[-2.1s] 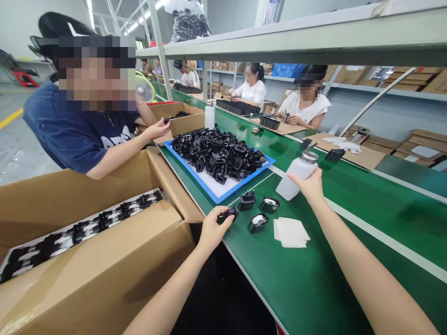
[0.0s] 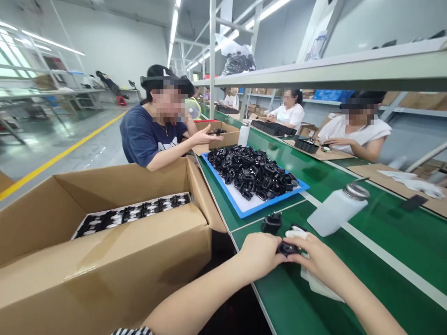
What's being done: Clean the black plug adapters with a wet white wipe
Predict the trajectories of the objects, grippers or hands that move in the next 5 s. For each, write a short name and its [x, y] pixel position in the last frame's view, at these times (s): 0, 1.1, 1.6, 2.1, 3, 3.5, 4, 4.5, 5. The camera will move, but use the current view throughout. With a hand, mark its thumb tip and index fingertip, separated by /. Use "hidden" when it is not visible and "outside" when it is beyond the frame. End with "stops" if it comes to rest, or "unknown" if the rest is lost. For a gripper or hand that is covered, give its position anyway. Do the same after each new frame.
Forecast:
black two-pin plug cap: [288, 247] [289, 250] [291, 243] [289, 246] [289, 248] [285, 245] [294, 249] [293, 247] [295, 253]
black two-pin plug cap: hidden hidden hidden hidden [424, 251] [424, 251] outside outside [380, 231]
left hand: [289, 258]/[281, 248] [284, 262]/[282, 247] [291, 261]/[285, 242] [290, 259]/[286, 236] [287, 258]/[287, 243] [279, 258]/[278, 244] [301, 261]/[299, 248] [302, 264]/[300, 251] [308, 266]/[306, 261]

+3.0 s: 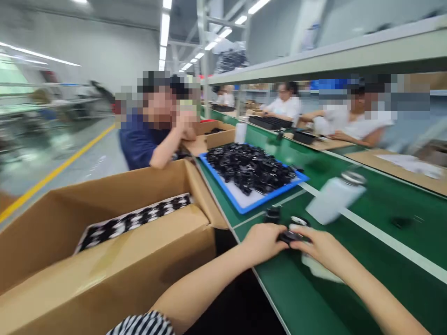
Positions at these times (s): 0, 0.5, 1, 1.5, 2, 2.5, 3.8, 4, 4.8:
black adapter housing: [288, 239] [283, 237] [291, 239] [291, 238] [294, 242] [261, 224] stops
black adapter housing: [300, 223] [300, 223] [300, 223] [300, 223] [300, 223] [297, 224] [291, 249] [292, 248] [290, 252]
black two-pin plug cap: [289, 235] [284, 233] [293, 236] [292, 234] [295, 239] [261, 220] stops
black two-pin plug cap: [401, 222] [401, 222] [437, 240] outside [375, 212] hidden hidden hidden hidden
black adapter housing: hidden hidden hidden hidden [364, 200] [364, 200] [364, 200] [364, 200] [353, 222]
left hand: [288, 245]/[287, 231] [280, 245]/[278, 233] [300, 246]/[299, 235] [301, 249]/[300, 237] [308, 250]/[306, 247] [272, 234]/[266, 221] [286, 253]/[286, 235] [289, 254]/[281, 228] [301, 261]/[291, 234]
right hand: [290, 238]/[285, 231] [286, 243]/[290, 240] unknown

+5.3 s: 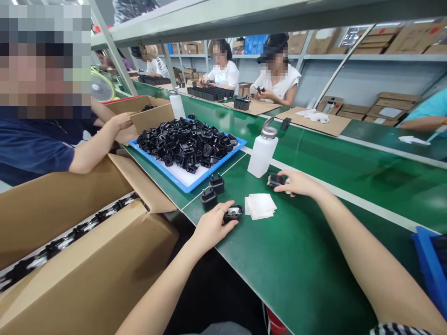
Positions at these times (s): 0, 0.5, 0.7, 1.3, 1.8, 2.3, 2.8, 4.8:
black two-pin plug cap: hidden [245, 198] [230, 212] [234, 211] [233, 210] [233, 210] [238, 210] hidden
black adapter housing: [277, 181] [255, 189] [262, 185] stops
left hand: [233, 221]/[231, 201] [233, 223]/[231, 206] [231, 222]/[228, 203] [229, 223]/[228, 203] [230, 220]/[230, 204] [230, 220]/[231, 208] [230, 222]/[228, 217] unknown
right hand: [275, 188]/[277, 179] [247, 198]/[243, 186] [233, 214]/[224, 202] [234, 218]/[229, 205] [236, 218]/[232, 209] [236, 219]/[231, 210] [239, 222]/[235, 217] unknown

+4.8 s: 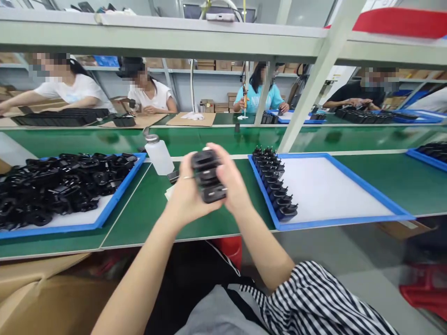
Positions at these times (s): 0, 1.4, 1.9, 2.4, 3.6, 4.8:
black two-pin plug adapter: [205, 161] [285, 196] [284, 196] hidden hidden hidden
black adapter housing: [209, 178] [286, 205] [287, 204] hidden hidden hidden
black adapter housing: [214, 194] [287, 214] [289, 212] hidden hidden hidden
black two-pin plug cap: [209, 174] [286, 201] [287, 201] hidden hidden hidden
stack of white wipes: [170, 193] [170, 193] [170, 193] [170, 193] [170, 193] [145, 187]
black two-pin plug cap: [214, 190] [288, 210] [289, 209] hidden hidden hidden
black adapter housing: [173, 176] [173, 176] [173, 176] [173, 176] [143, 202] [149, 196]
black adapter housing: hidden [174, 150] [174, 150] [174, 150] [152, 183] [155, 193]
right hand: [218, 164]/[206, 142] [288, 201]/[282, 183] [287, 194]/[284, 190] unknown

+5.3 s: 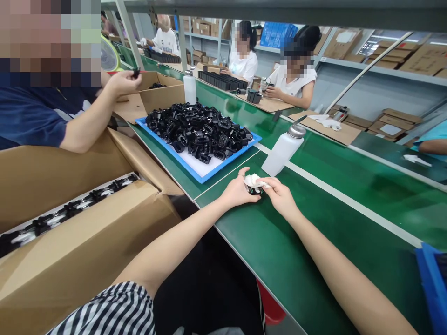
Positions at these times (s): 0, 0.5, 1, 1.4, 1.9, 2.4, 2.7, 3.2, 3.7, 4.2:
stack of white wipes: [254, 181] [273, 178] [269, 180] [275, 185] [243, 181] [302, 182] [305, 185] stops
black adapter housing: [251, 190] [251, 188] [255, 186] [257, 186] [240, 191] [243, 188] [243, 194] [241, 194] [242, 194] [247, 194]
black adapter housing: [258, 191] [263, 186] [262, 185] [264, 184] [263, 186] stops
black two-pin plug cap: hidden hidden hidden [307, 213] [307, 213] [307, 213] [305, 211] [263, 196] [252, 195] [252, 192]
left hand: [260, 197]/[248, 167] [259, 200]/[255, 177] [263, 191]/[256, 185] [263, 192]/[256, 184] [249, 201]/[245, 175] [239, 197]/[245, 179] [243, 200]/[248, 186] [248, 204]/[248, 186] stops
right hand: [265, 184]/[255, 182] [281, 175]/[275, 170] [277, 181]/[266, 176] [282, 187]/[273, 178] [253, 186]/[241, 178] [309, 180]/[310, 172] [306, 213]/[297, 199] [256, 193]/[256, 190] [253, 195]/[250, 188] [252, 196]/[251, 189]

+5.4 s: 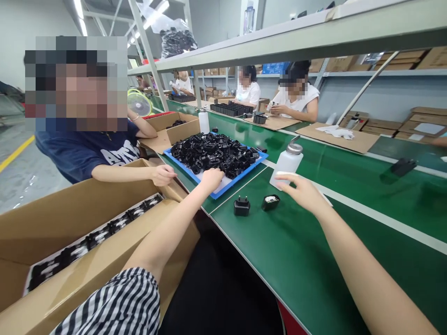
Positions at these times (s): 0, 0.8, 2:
left hand: [219, 176]/[223, 178] [267, 205]/[265, 193] [270, 207]/[269, 196]
right hand: [273, 183]/[269, 179] [277, 195]/[271, 193] [276, 202]/[269, 199]

